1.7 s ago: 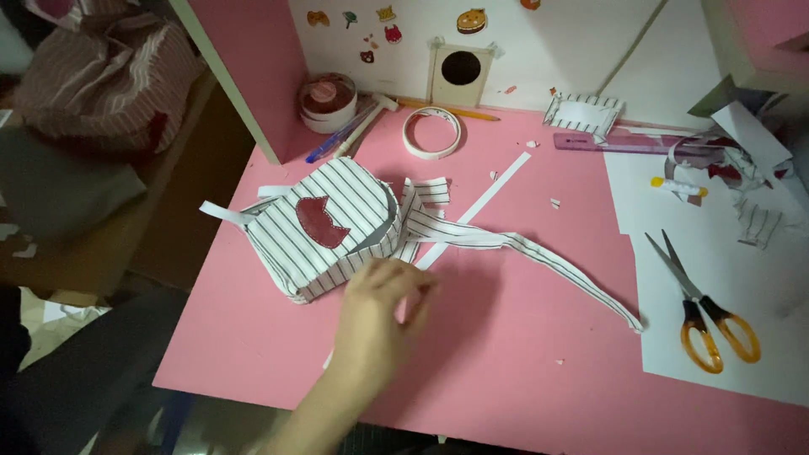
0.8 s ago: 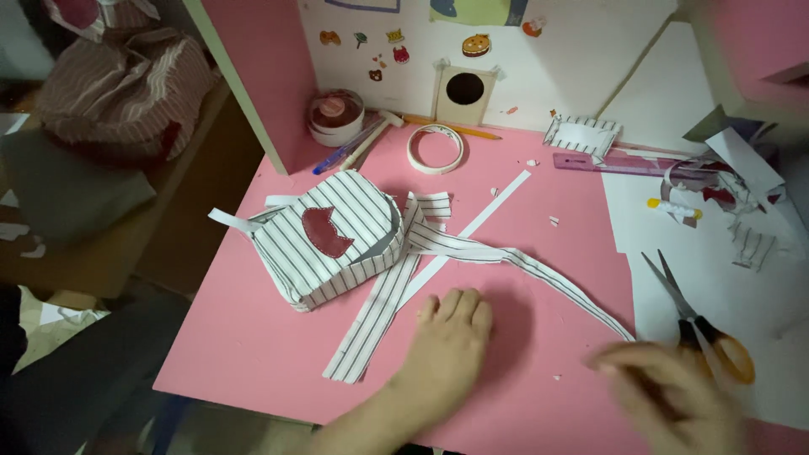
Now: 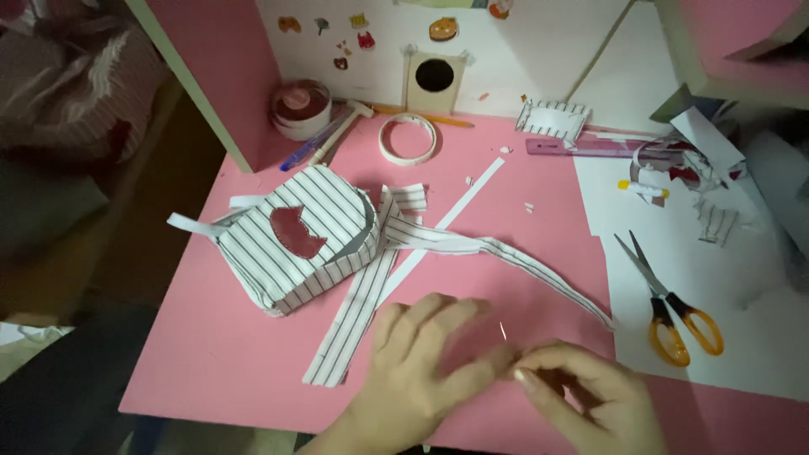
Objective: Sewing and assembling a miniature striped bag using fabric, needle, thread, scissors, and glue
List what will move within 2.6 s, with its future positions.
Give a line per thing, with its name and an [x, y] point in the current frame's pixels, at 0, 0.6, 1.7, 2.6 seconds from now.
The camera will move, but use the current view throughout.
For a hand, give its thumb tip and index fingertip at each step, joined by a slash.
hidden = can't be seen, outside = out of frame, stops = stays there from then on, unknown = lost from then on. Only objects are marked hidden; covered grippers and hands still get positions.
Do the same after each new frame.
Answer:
sewing needle: [503, 331] [533, 361] [537, 359] [528, 363]
left hand: [494, 339]/[507, 345] [527, 371]/[522, 366] [530, 366]/[524, 364] [524, 362]/[518, 364]
right hand: [522, 378]/[517, 373] [556, 394]/[553, 404] [534, 382]/[547, 392] [534, 382]/[541, 394]

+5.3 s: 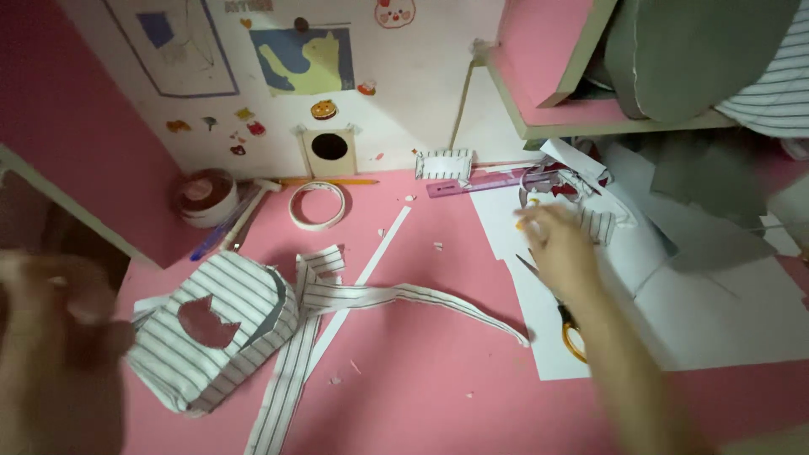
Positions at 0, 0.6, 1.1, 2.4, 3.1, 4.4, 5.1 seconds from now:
orange-handled scissors: [562, 310] [562, 310] [562, 310] [562, 310] [562, 310] [584, 261] [572, 253]
yellow spool of white thread: [528, 217] [490, 267] [464, 355] [623, 300] [564, 225] stops
length of white thread: hidden hidden [399, 379] hidden [359, 365] [357, 368] [359, 378]
left hand: [32, 262]/[87, 314] [387, 353]/[373, 291] [362, 356]/[364, 372] [256, 380]/[271, 393] [347, 367]/[346, 375] [343, 376]/[358, 374] [347, 383]/[355, 387]
right hand: [526, 225]/[517, 217] [503, 277]/[482, 256] [471, 366]/[449, 339] [655, 309]/[630, 289] [571, 238]/[583, 234] [573, 259]/[590, 288] [556, 266]/[568, 265]

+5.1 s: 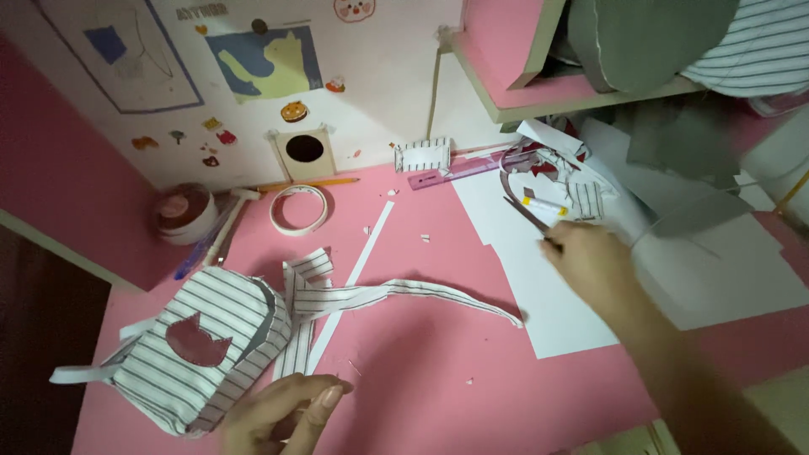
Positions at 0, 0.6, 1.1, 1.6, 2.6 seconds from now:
orange-handled scissors: [551, 235] [520, 241] stops
sewing needle: [355, 369] [349, 365] [343, 365] [323, 388] hidden
length of white thread: [350, 383] [349, 383] [343, 371] [308, 379] [377, 418]
left hand: [339, 390]/[347, 392] [338, 394]/[349, 394] [335, 385]/[339, 368] [289, 373]/[282, 301] [362, 418]/[361, 347]
right hand: [539, 247]/[551, 246] [460, 248]/[470, 250] [532, 211]/[532, 221] [493, 299]/[462, 311] [406, 414]/[408, 390]

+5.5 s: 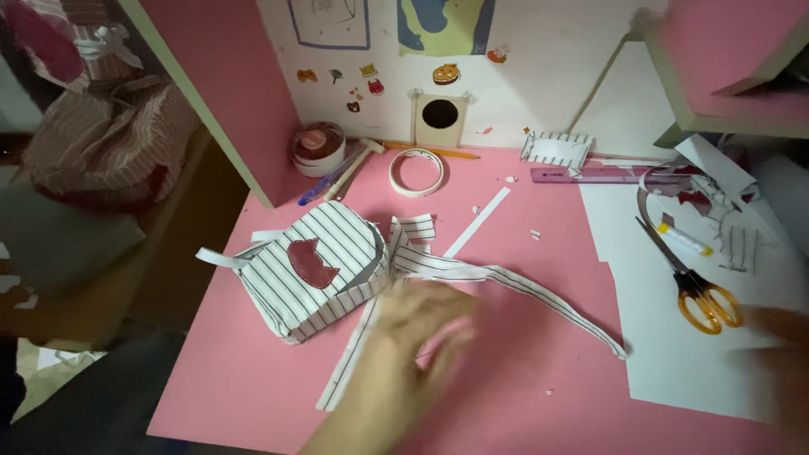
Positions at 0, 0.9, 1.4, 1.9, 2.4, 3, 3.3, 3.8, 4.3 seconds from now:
length of white thread: hidden [549, 356] [541, 377] [535, 383] [536, 386] [528, 391] [536, 388] [534, 371] [515, 366]
left hand: [472, 328]/[480, 312] [531, 366]/[532, 385] [530, 384]/[534, 382] [519, 389]/[536, 384] [513, 402]/[534, 386] [502, 390]/[511, 393] [516, 385]/[528, 377] [495, 368]/[505, 360] [492, 359]/[502, 364]

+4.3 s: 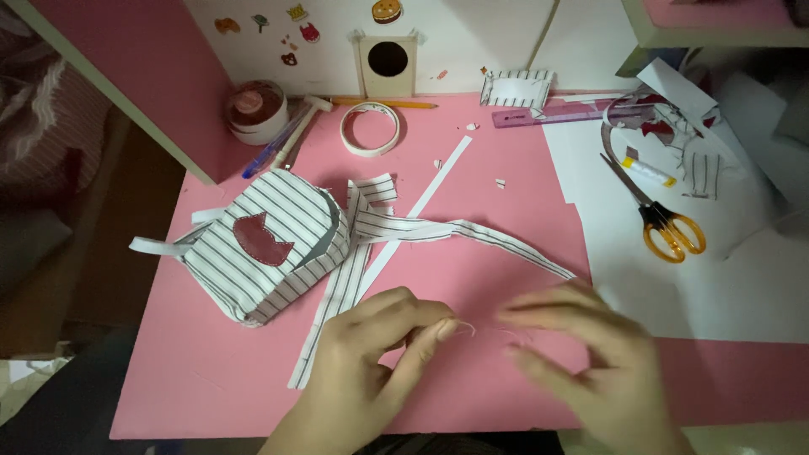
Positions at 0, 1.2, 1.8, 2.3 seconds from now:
length of white thread: [473, 329] [486, 338] [488, 350] [479, 336]
left hand: [447, 324]/[459, 327] [448, 348]/[465, 355] [458, 348]/[460, 351] [453, 335]/[464, 337]
right hand: [509, 348]/[505, 320] [503, 331]/[499, 345] [488, 349]/[503, 350] [492, 348]/[508, 348]

